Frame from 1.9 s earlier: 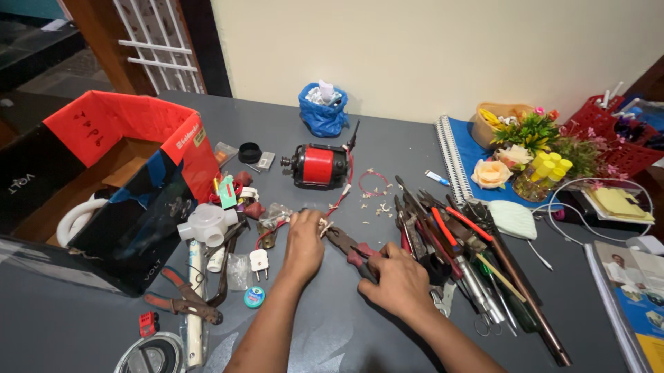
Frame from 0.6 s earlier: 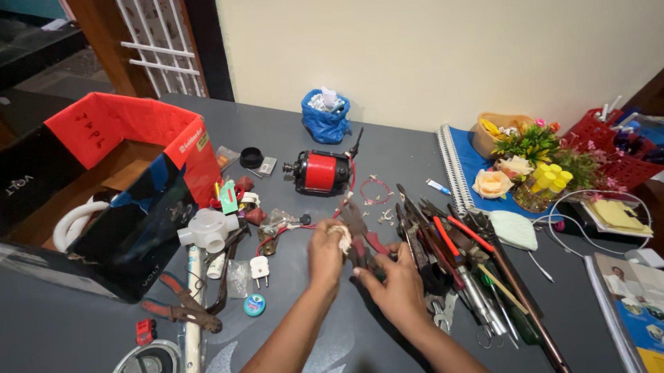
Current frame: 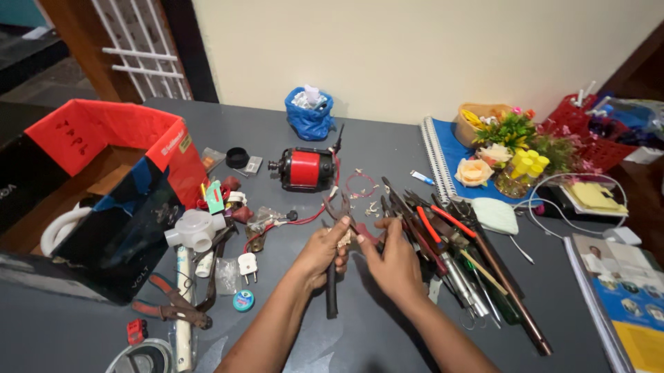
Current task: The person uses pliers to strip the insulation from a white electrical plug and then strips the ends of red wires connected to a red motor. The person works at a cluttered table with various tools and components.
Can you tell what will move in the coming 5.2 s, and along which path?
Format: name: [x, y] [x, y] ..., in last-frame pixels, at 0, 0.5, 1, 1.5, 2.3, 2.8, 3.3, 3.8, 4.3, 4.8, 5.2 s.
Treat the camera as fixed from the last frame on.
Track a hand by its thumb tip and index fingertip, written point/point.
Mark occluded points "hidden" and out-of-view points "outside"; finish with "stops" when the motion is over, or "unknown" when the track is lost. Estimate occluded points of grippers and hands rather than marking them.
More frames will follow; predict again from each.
pliers with maroon and black handles: [344, 238] [333, 237] [341, 219] [357, 219] [361, 239] [375, 225] [382, 221] [369, 215] [345, 215] [354, 215] [372, 208]
crumpled off-white rag: [345, 238] [341, 241] [337, 243] [332, 246] [347, 243] [347, 240] [332, 228] [315, 214] [334, 229] [352, 242] [362, 243]
left hand: [345, 219]/[348, 241] [332, 224]/[319, 250] [341, 226]/[324, 227] [336, 225]/[331, 250] [355, 245]/[350, 252] [355, 242]/[344, 243] [363, 240]/[348, 259] [328, 215]/[320, 214] [355, 235]/[346, 221] [367, 248]/[358, 249] [371, 247]/[359, 253]
right hand: [360, 241]/[378, 232] [348, 236]/[344, 244] [353, 218]/[350, 228] [362, 201]/[359, 223] [356, 208]/[359, 230] [379, 197]/[377, 210] [389, 193]/[379, 198] [393, 192]/[377, 191] [364, 201]/[354, 196] [373, 202]/[362, 198] [394, 196]/[382, 185]

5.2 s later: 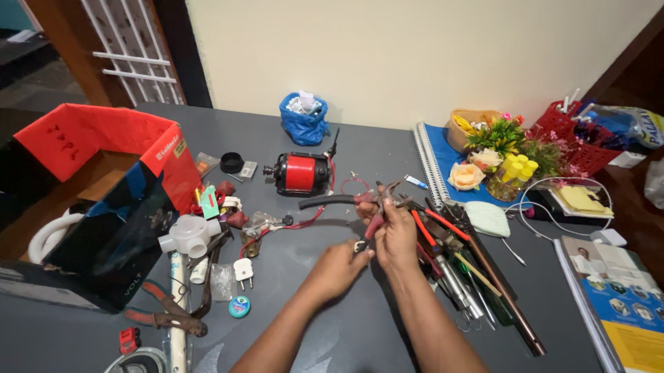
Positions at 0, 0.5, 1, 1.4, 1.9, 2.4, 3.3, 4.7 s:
pliers with maroon and black handles: [368, 211] [373, 209] [343, 221] [371, 211] [353, 218] [365, 212] [363, 230] [365, 213]
crumpled off-white rag: [359, 247] [360, 238] [359, 242] [358, 246] [355, 244] [346, 270] [311, 232] hidden
left hand: [367, 250]/[355, 256] [355, 244]/[349, 245] [357, 244]/[351, 257] [363, 255]/[352, 255] [358, 244]/[349, 252] [351, 254]/[343, 276] [315, 234]/[320, 214] [352, 239]/[342, 238]
right hand: [390, 199]/[379, 189] [389, 200]/[381, 195] [362, 209]/[350, 200] [391, 200]/[379, 193] [371, 206]/[360, 202] [391, 200]/[374, 194] [376, 206]/[360, 209] [374, 205]/[366, 224]

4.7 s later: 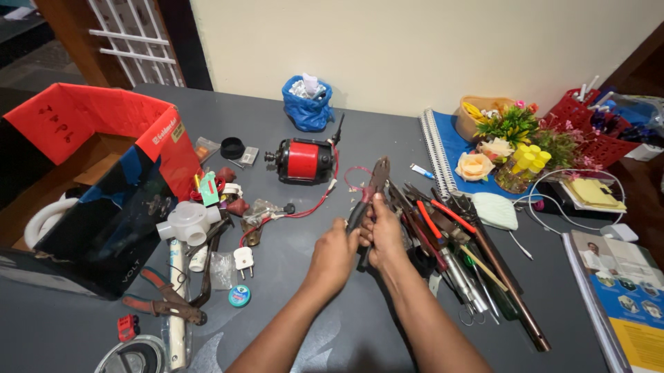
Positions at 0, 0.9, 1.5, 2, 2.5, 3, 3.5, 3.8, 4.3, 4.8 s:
pliers with maroon and black handles: [369, 203] [348, 209] [351, 210] [360, 203] [344, 208] [323, 214] [322, 255] [310, 248] [321, 246] [315, 239]
crumpled off-white rag: hidden hidden [340, 238] hidden hidden hidden hidden hidden [312, 217] [308, 216]
left hand: [356, 229]/[345, 228] [346, 218]/[332, 224] [344, 216]/[349, 230] [352, 225]/[344, 228] [340, 217]/[338, 228] [296, 212]/[310, 217] [324, 211]/[333, 198] [281, 197]/[290, 190] [309, 216]/[317, 201] [296, 203]/[303, 196]
right hand: [379, 195]/[370, 214] [358, 202]/[353, 225] [366, 198]/[356, 225] [370, 197]/[362, 220] [356, 201]/[342, 221] [315, 229]/[311, 216] [323, 254]/[311, 240] [324, 277]/[307, 268] [326, 273]/[318, 259] [324, 254]/[322, 233]

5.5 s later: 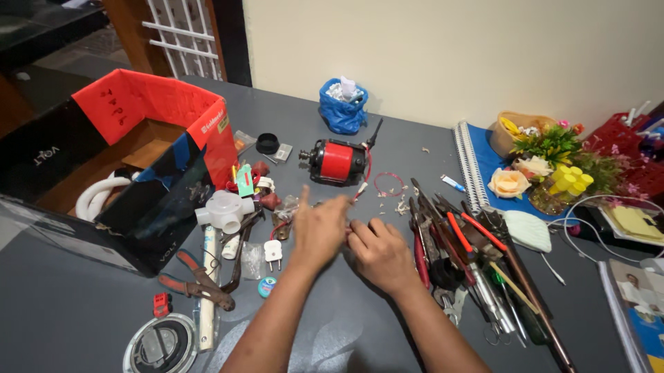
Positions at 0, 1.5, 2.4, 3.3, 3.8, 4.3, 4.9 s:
pliers with maroon and black handles: [348, 236] [349, 212] [355, 217] [352, 208] [375, 197] [344, 220] [353, 223]
left hand: [339, 206]/[346, 200] [335, 191]/[352, 201] [340, 198]/[358, 216] [334, 190]/[346, 218] [349, 202]/[351, 231] [324, 188]/[345, 211] [333, 200]/[353, 211]
right hand: [353, 243]/[355, 238] [355, 223]/[362, 226] [377, 225]/[372, 224] [373, 214]/[366, 210] [389, 207]/[385, 205] [363, 225]/[356, 222] [378, 226]/[367, 224]

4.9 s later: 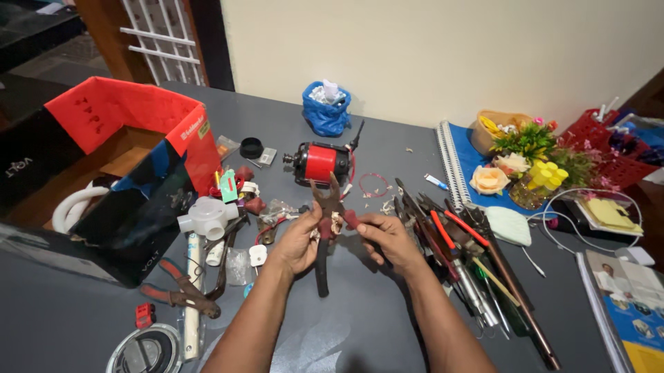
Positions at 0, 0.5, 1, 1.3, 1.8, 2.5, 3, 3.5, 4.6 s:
pliers with maroon and black handles: [336, 225] [334, 221] [334, 223] [334, 220] [331, 222] [352, 194] [354, 206] [339, 218] [341, 230]
crumpled off-white rag: [332, 225] [329, 224] [314, 202] [304, 188] [313, 190] [314, 212] [311, 212] hidden hidden
left hand: [315, 203]/[335, 213] [316, 199]/[334, 215] [315, 206]/[327, 207] [296, 195]/[300, 188] [314, 206]/[319, 190] [320, 205]/[320, 206] [304, 207]/[306, 207] [331, 214]/[334, 207] [331, 217]/[334, 212]
right hand: [361, 227]/[350, 226] [356, 226]/[347, 221] [358, 225]/[348, 226] [357, 222]/[348, 230] [350, 227]/[342, 229] [361, 208]/[362, 219] [344, 232]/[354, 220] [344, 243]/[349, 222] [350, 237]/[350, 226]

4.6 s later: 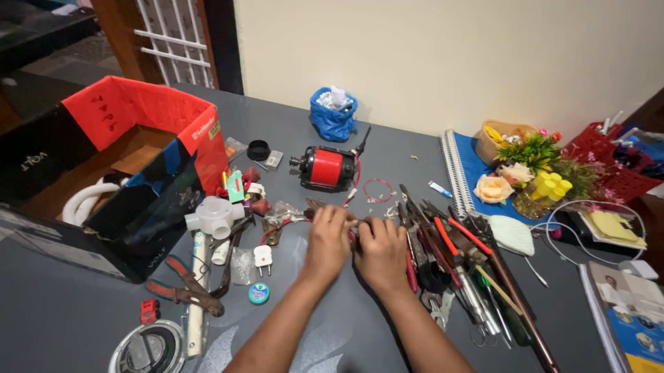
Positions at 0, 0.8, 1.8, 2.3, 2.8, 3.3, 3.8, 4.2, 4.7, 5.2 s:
pliers with maroon and black handles: [351, 234] [342, 211] [346, 220] [343, 222] [355, 213] [349, 216] [392, 207] [345, 226] [346, 217] [354, 213]
crumpled off-white rag: hidden [330, 217] [343, 222] [340, 220] [327, 221] [338, 220] [367, 244] [324, 213] [335, 235] [333, 227]
left hand: [342, 221]/[344, 216] [329, 202]/[340, 204] [334, 203]/[351, 214] [328, 197]/[345, 225] [329, 206]/[338, 208] [348, 212]/[350, 224] [373, 240]/[359, 254] [305, 197]/[332, 193] [344, 216]/[354, 208] [328, 207]/[344, 208]
right hand: [359, 241]/[360, 230] [356, 232]/[355, 225] [347, 245]/[381, 241] [364, 228]/[362, 234] [374, 218]/[373, 232] [364, 222]/[368, 231] [398, 210]/[388, 224] [359, 221]/[357, 237] [356, 220]/[368, 225] [351, 225]/[371, 225]

